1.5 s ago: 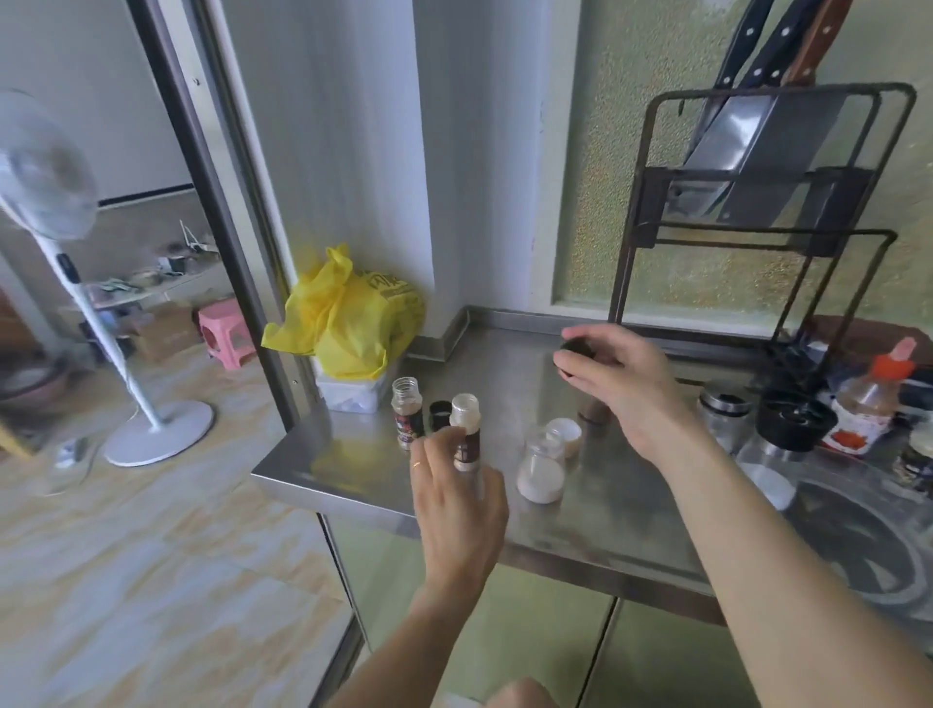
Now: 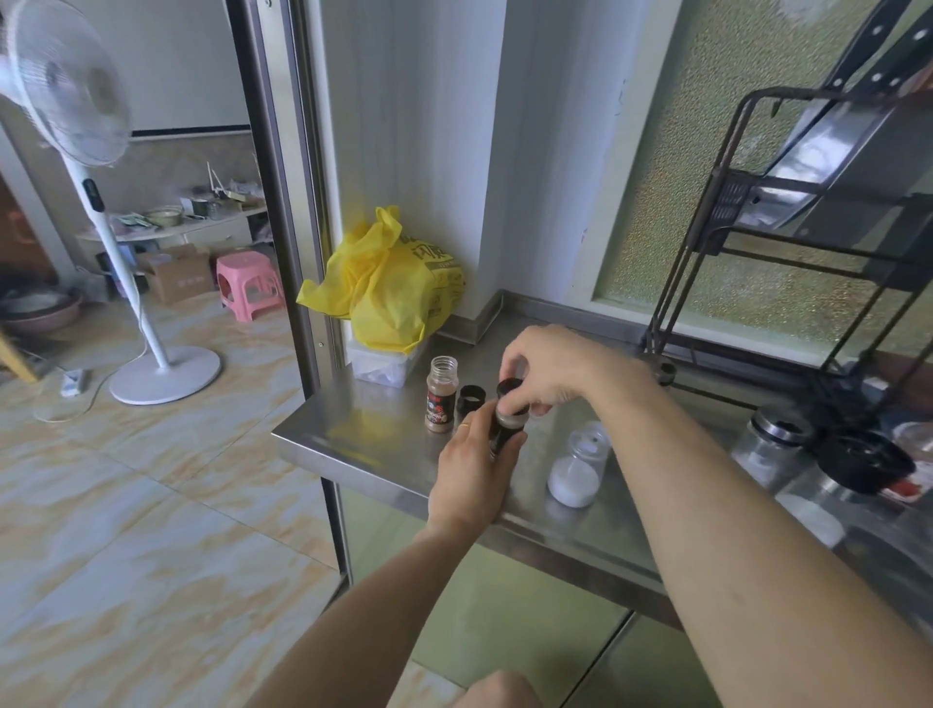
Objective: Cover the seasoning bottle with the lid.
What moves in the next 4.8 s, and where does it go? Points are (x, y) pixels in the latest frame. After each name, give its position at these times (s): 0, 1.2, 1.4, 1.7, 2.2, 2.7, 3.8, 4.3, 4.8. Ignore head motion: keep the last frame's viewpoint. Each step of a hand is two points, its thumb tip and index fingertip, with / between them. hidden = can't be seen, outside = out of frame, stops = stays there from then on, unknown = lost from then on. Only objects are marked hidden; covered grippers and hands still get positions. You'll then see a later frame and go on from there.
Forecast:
red-labelled spice bottle: (440, 397) (440, 397) (440, 397) (440, 397) (440, 397) (455, 363) (674, 408) (680, 419) (655, 430)
black bottle cap: (471, 399) (471, 399) (471, 399) (471, 399) (471, 400) (488, 293) (724, 371) (710, 376) (690, 390)
left hand: (518, 432)/(503, 407) (519, 434)/(500, 422) (530, 424)/(507, 415) (538, 437)/(505, 405) (462, 399)/(419, 366) (477, 376)/(457, 350) (723, 432)/(699, 399) (726, 434)/(703, 408) (703, 443)/(668, 416)
right hand: (501, 413)/(514, 396) (495, 409)/(522, 385) (523, 410)/(543, 393) (522, 418)/(543, 402) (467, 413)/(457, 388) (479, 307)/(478, 287) (697, 355)/(724, 356) (689, 346)/(727, 366) (669, 362)/(716, 376)

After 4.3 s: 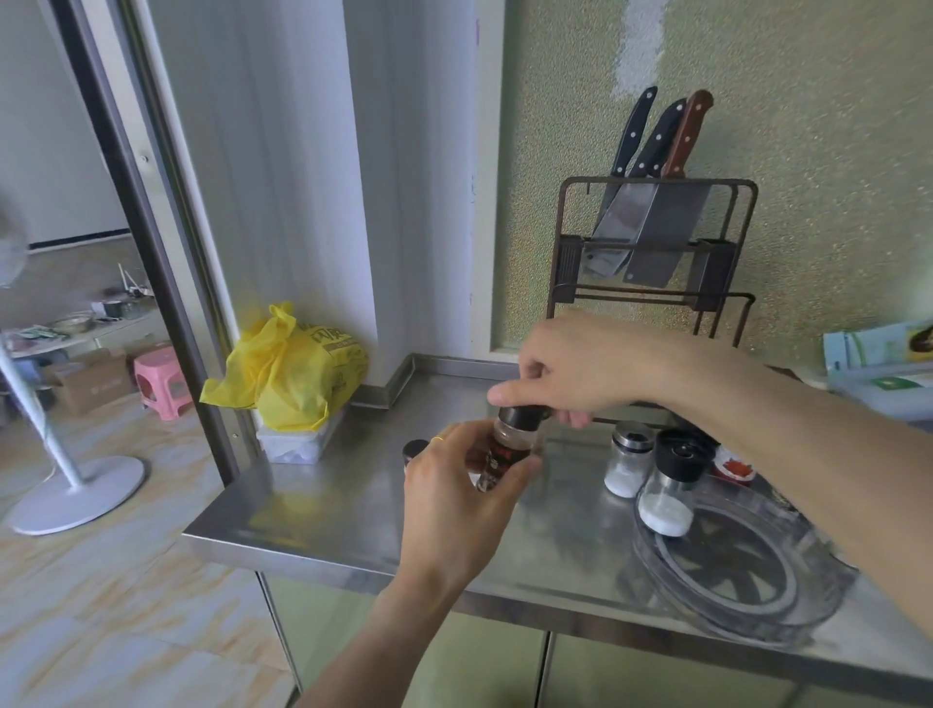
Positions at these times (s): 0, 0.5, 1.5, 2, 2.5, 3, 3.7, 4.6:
red-labelled spice bottle: (506, 453) (491, 464) (386, 503) stops
black bottle cap: (522, 415) (508, 428) (385, 471) stops
round glass salt jar: (474, 512) (474, 512) (474, 512) (474, 512) (486, 503) (495, 506) (501, 509) (502, 509)
cream jar lid: (495, 473) (495, 473) (495, 473) (496, 473) (495, 447) (511, 466) (511, 471) (510, 477)
left hand: (534, 458)/(517, 441) (522, 468)/(497, 451) (404, 504)/(383, 491) (468, 537)/(436, 496) (513, 512)/(476, 482) (527, 504)/(495, 468) (528, 507)/(503, 475) (532, 511)/(499, 484)
right hand: (486, 398)/(531, 405) (475, 412)/(523, 414) (533, 486)/(496, 456) (506, 483)/(484, 469) (487, 463)/(500, 432) (504, 478)/(487, 449) (504, 486)/(497, 459) (505, 492)/(509, 463)

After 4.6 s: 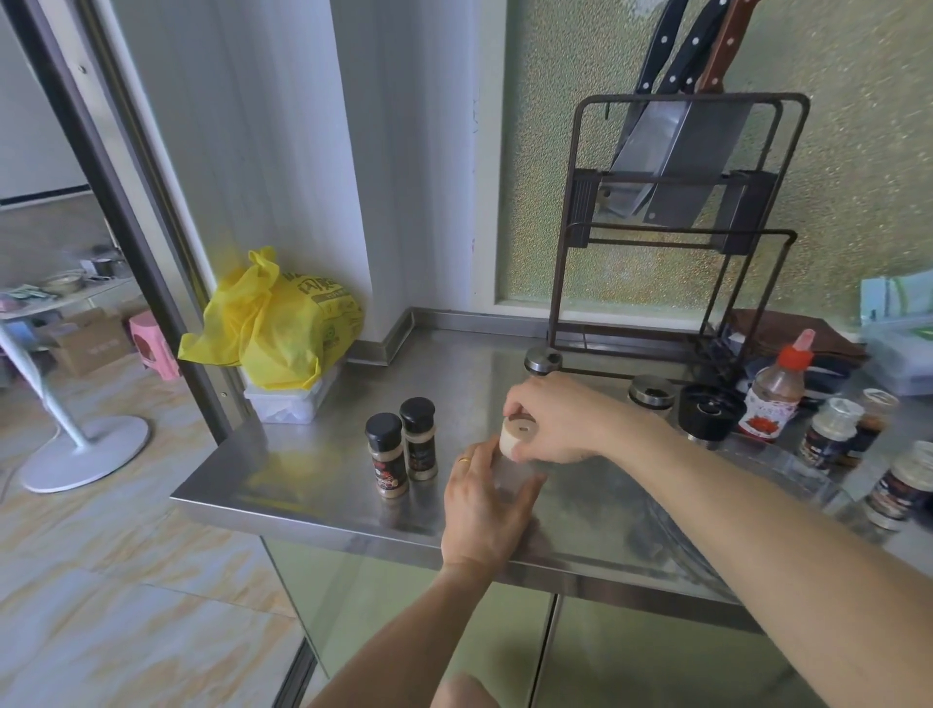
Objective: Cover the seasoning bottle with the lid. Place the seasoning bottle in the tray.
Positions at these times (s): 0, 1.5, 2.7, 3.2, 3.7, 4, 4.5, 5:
round glass salt jar: (509, 470) (488, 468) stops
cream jar lid: (518, 436) (491, 428) stops
black-labelled beige spice bottle: (897, 492) (897, 492) outside (918, 480) (782, 461) (717, 467) (617, 491) (573, 446)
black bottle cap: hidden outside outside outside (844, 429) (754, 436) (646, 454) (584, 416)
left hand: (541, 472)/(505, 443) (908, 515)/(878, 461) outside outside (844, 483)/(816, 442) (763, 487)/(736, 453) (657, 507)/(630, 481) (579, 450)/(578, 439)
right hand: (512, 452)/(517, 421) outside outside outside (824, 458)/(813, 417) (724, 454)/(758, 433) (614, 472)/(636, 443) (568, 423)/(583, 405)

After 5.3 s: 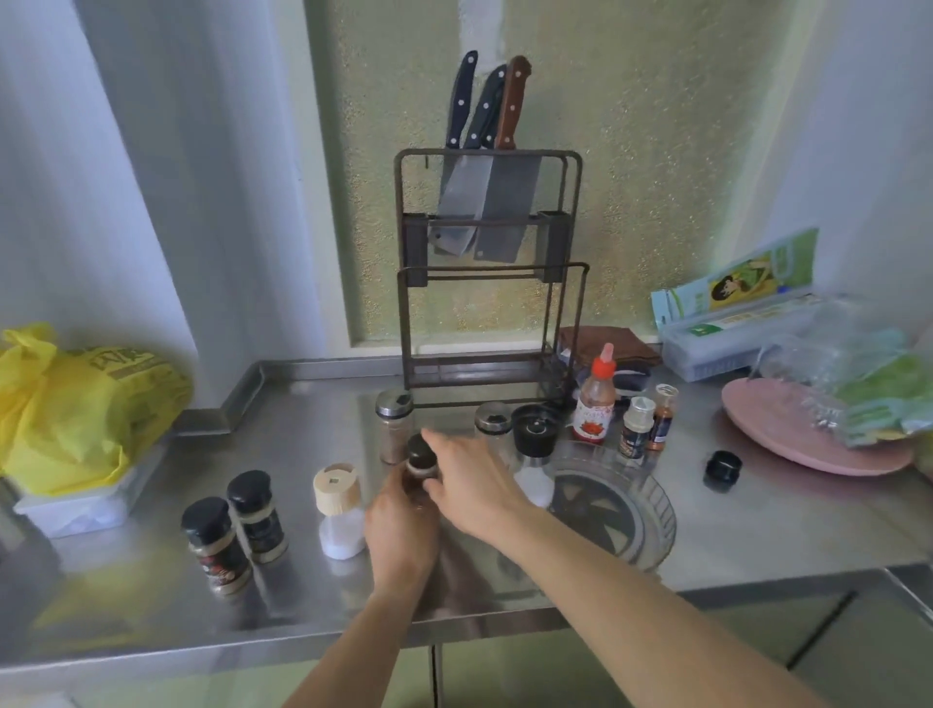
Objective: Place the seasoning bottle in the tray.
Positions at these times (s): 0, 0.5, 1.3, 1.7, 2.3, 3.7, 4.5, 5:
black-labelled white spice bottle: (636, 429) (636, 429) (651, 415) (664, 410) (483, 539) (436, 568) (433, 522) (431, 529)
black bottle cap: (722, 469) (722, 469) (735, 456) (707, 357) (511, 491) (460, 530) (437, 485) (429, 489)
left hand: (418, 500)/(420, 478) (525, 486)/(521, 462) (663, 430)/(641, 411) (698, 432)/(665, 399) (516, 555)/(496, 518) (465, 581)/(439, 539) (455, 525)/(436, 513) (469, 544)/(414, 494)
right hand: (429, 477)/(428, 434) (649, 448)/(647, 439) (737, 467)/(738, 445) (698, 376)/(701, 347) (499, 532)/(489, 476) (421, 527)/(495, 528) (435, 508)/(439, 459) (580, 406)/(579, 397)

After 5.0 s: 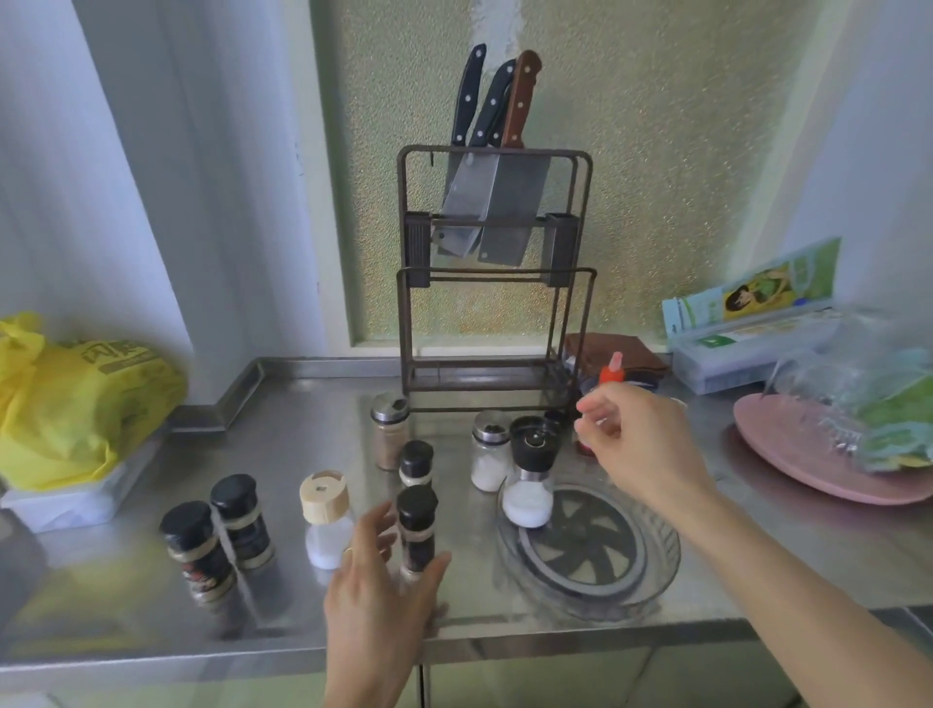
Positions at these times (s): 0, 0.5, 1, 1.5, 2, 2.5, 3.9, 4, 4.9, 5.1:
orange spice bottle: (669, 428) (669, 428) (669, 428) (669, 428) (670, 418) (709, 418) (469, 566) (470, 564) (472, 557) (478, 552)
black bottle cap: hidden hidden hidden (675, 319) (701, 385) (735, 390) (488, 531) (487, 532) (478, 520) (481, 515)
left hand: (455, 563)/(400, 508) (521, 353)/(515, 365) (503, 363)/(504, 372) (649, 344)/(636, 321) (687, 435)/(652, 415) (735, 422)/(710, 406) (509, 568)/(479, 534) (508, 570)/(481, 537) (501, 555)/(481, 530) (503, 554)/(481, 528)
right hand: (579, 421)/(578, 411) (552, 390)/(547, 383) (546, 406)/(540, 408) (666, 315)/(668, 289) (687, 400)/(707, 387) (719, 414)/(710, 375) (476, 577)/(472, 508) (469, 553)/(491, 517) (507, 517)/(513, 508) (568, 421)/(583, 422)

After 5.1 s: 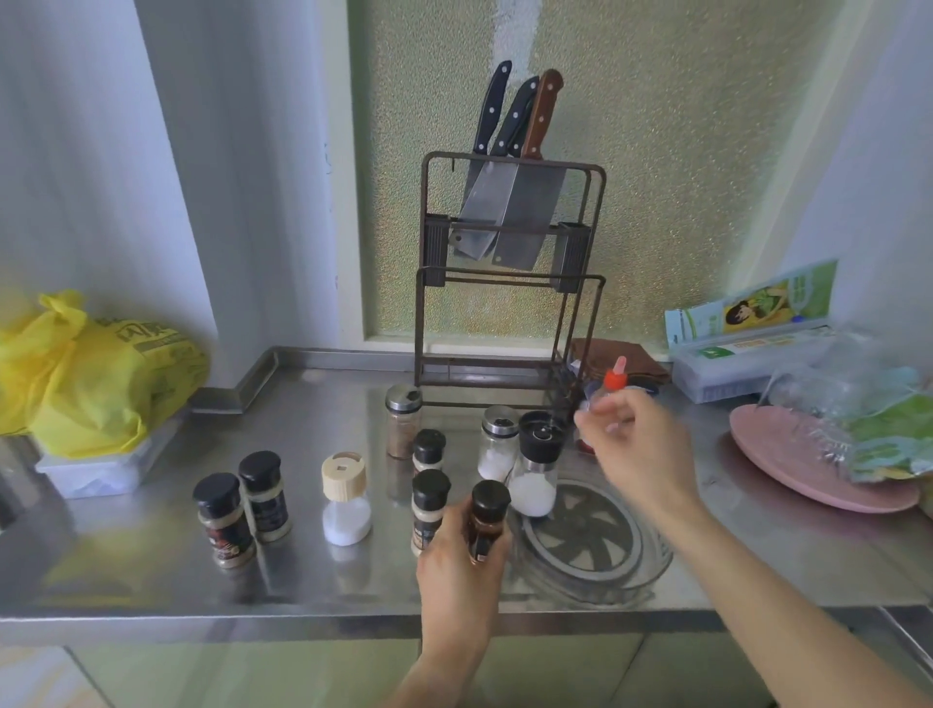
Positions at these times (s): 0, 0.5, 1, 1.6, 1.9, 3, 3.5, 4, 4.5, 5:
steel-topped shaker of brown spice: (402, 422) (402, 422) (403, 427) (461, 318) (599, 356) (571, 462) (573, 447) (574, 443) (567, 446) (559, 448)
steel-topped shaker of salt: (497, 444) (497, 444) (496, 452) (538, 354) (656, 395) (613, 458) (607, 457) stops
left hand: (508, 537)/(490, 511) (529, 569)/(472, 481) (412, 409)/(421, 366) (472, 322)/(471, 280) (615, 368)/(608, 322) (601, 477)/(574, 417) (559, 475)/(559, 418) (572, 481)/(564, 397) (397, 430)/(380, 401) (301, 510)/(320, 429)
right hand: (576, 415)/(589, 416) (481, 441)/(502, 421) (482, 453)/(497, 422) (533, 362)/(541, 334) (645, 404)/(662, 374) (601, 473)/(607, 430) (602, 479)/(608, 424) (601, 481)/(614, 440) (429, 429)/(435, 392) (325, 497)/(334, 462)

